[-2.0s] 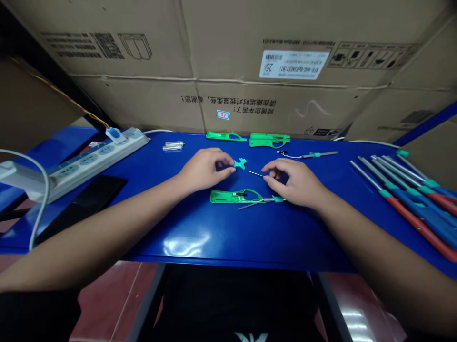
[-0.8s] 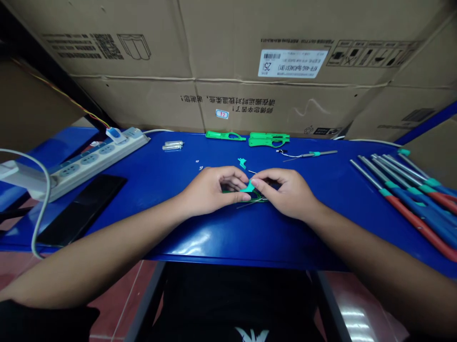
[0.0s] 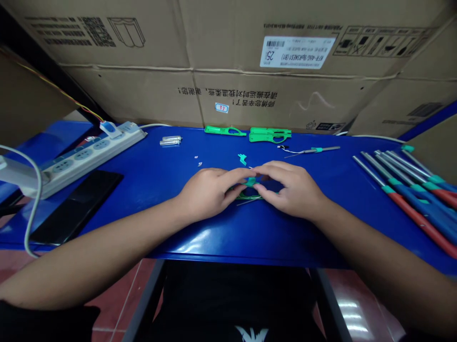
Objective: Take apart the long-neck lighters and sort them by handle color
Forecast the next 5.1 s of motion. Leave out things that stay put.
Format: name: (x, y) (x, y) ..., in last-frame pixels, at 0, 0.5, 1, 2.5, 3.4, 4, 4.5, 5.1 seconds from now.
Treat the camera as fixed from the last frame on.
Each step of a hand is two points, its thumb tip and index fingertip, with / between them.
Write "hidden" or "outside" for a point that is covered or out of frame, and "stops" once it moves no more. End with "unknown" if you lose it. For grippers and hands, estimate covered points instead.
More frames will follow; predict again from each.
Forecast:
teal plastic trigger: (251, 181) (249, 180) (255, 181) (250, 194) stops
left hand: (244, 188)/(252, 176) (250, 188)/(251, 170) (258, 180)/(247, 196) (233, 190)/(238, 192) (233, 190)/(237, 192) (232, 190)/(237, 192) (234, 190)/(237, 193) (240, 189)/(251, 190)
right hand: (258, 186)/(249, 176) (255, 191)/(248, 184) (249, 191)/(256, 184) (259, 197)/(256, 202) (260, 198)/(258, 204) (261, 198)/(260, 203) (256, 198)/(255, 204) (252, 198)/(256, 204)

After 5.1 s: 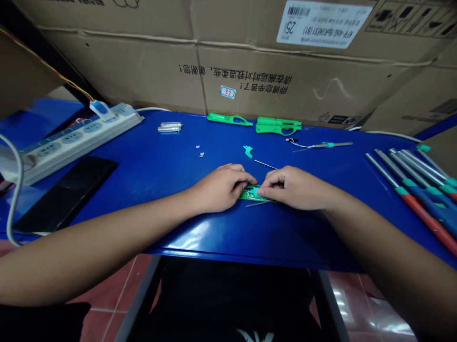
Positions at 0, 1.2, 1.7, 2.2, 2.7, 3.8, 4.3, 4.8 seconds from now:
left hand: (245, 183)/(257, 185) (248, 186)/(259, 184) (248, 188)/(260, 187) (239, 186)/(257, 186) (244, 186)/(259, 185) (196, 165)/(198, 161) (201, 150)/(198, 149) (204, 148)/(202, 148)
right hand: (258, 194)/(261, 200) (255, 198)/(260, 201) (261, 195)/(262, 201) (258, 195)/(260, 201) (259, 194)/(259, 200) (269, 172)/(275, 182) (265, 177)/(271, 185) (264, 178)/(267, 184)

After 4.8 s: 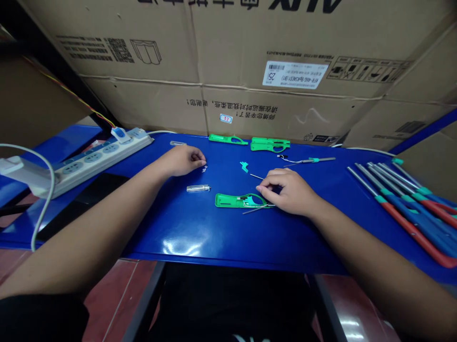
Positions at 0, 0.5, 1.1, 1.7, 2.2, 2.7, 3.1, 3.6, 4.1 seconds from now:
clear fuel tank: (199, 188) (199, 188) (199, 188) (199, 188) (199, 188) (199, 188) (214, 184) (237, 191) (235, 192)
small white valve lever: (205, 164) (229, 172) (249, 179) (250, 186) (250, 186) (261, 179) (259, 179) (248, 193) (247, 192)
left hand: (206, 165)/(204, 164) (234, 172)/(225, 174) (257, 184)/(252, 186) (254, 189)/(251, 189) (254, 188)/(252, 184) (221, 182)/(216, 176) (220, 190)/(218, 185) (242, 194)/(249, 192) (241, 191)/(248, 192)
right hand: (258, 189)/(261, 194) (253, 187)/(252, 185) (253, 184)/(249, 183) (253, 189)/(247, 189) (256, 188)/(246, 186) (263, 181)/(261, 184) (262, 181)/(261, 184) (253, 192)/(252, 195) (253, 193)/(251, 196)

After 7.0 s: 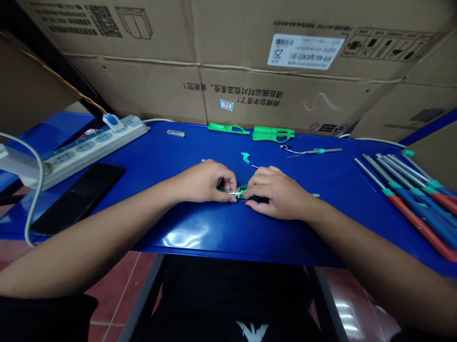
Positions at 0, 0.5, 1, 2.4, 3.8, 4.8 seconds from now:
right hand: (248, 202)/(247, 201) (250, 193)/(252, 197) (250, 193)/(252, 197) (249, 195)/(250, 199) (249, 194)/(248, 201) (250, 191)/(248, 193)

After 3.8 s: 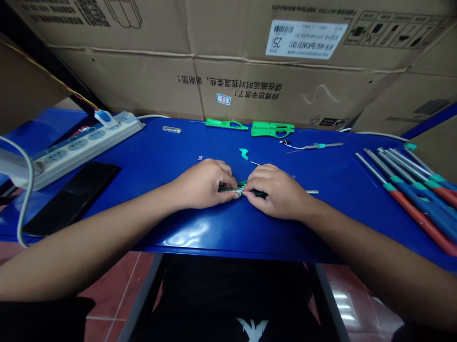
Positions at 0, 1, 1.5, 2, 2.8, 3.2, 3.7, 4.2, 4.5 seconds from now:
left hand: (239, 195)/(238, 194) (238, 191)/(235, 188) (226, 176)/(221, 184) (228, 194)/(223, 186) (236, 192)/(233, 191) (239, 192)/(238, 187) (239, 191)/(248, 197) stops
right hand: (247, 191)/(246, 198) (248, 188)/(246, 191) (246, 187)/(245, 189) (245, 191)/(245, 191) (258, 190)/(251, 187) (262, 194)/(262, 197) (264, 196)/(260, 199) (264, 196)/(260, 200) (267, 183)/(267, 189)

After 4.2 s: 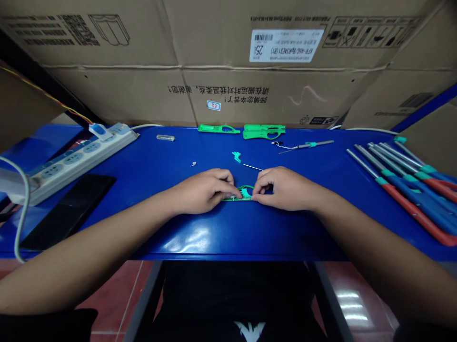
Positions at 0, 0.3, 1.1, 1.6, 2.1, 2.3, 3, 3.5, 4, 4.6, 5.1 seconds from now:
green handle cover half: (261, 134) (261, 134) (261, 134) (258, 133) (232, 153) (232, 177) (233, 194) stops
left hand: (229, 194)/(243, 200) (231, 194)/(244, 199) (227, 179)/(235, 177) (217, 160)/(219, 161) (228, 174)/(234, 145) (231, 184)/(231, 168) (228, 206)/(229, 192) (224, 204)/(231, 192) (223, 203)/(232, 194) (226, 200)/(234, 194) (221, 203)/(226, 193)
right hand: (257, 197)/(254, 202) (259, 185)/(260, 191) (287, 152)/(282, 153) (268, 141)/(268, 140) (256, 148)/(255, 152) (248, 168)/(245, 169) (243, 204)/(237, 191) (240, 203)/(235, 190) (240, 203)/(235, 193) (245, 198)/(241, 185) (276, 205)/(273, 195)

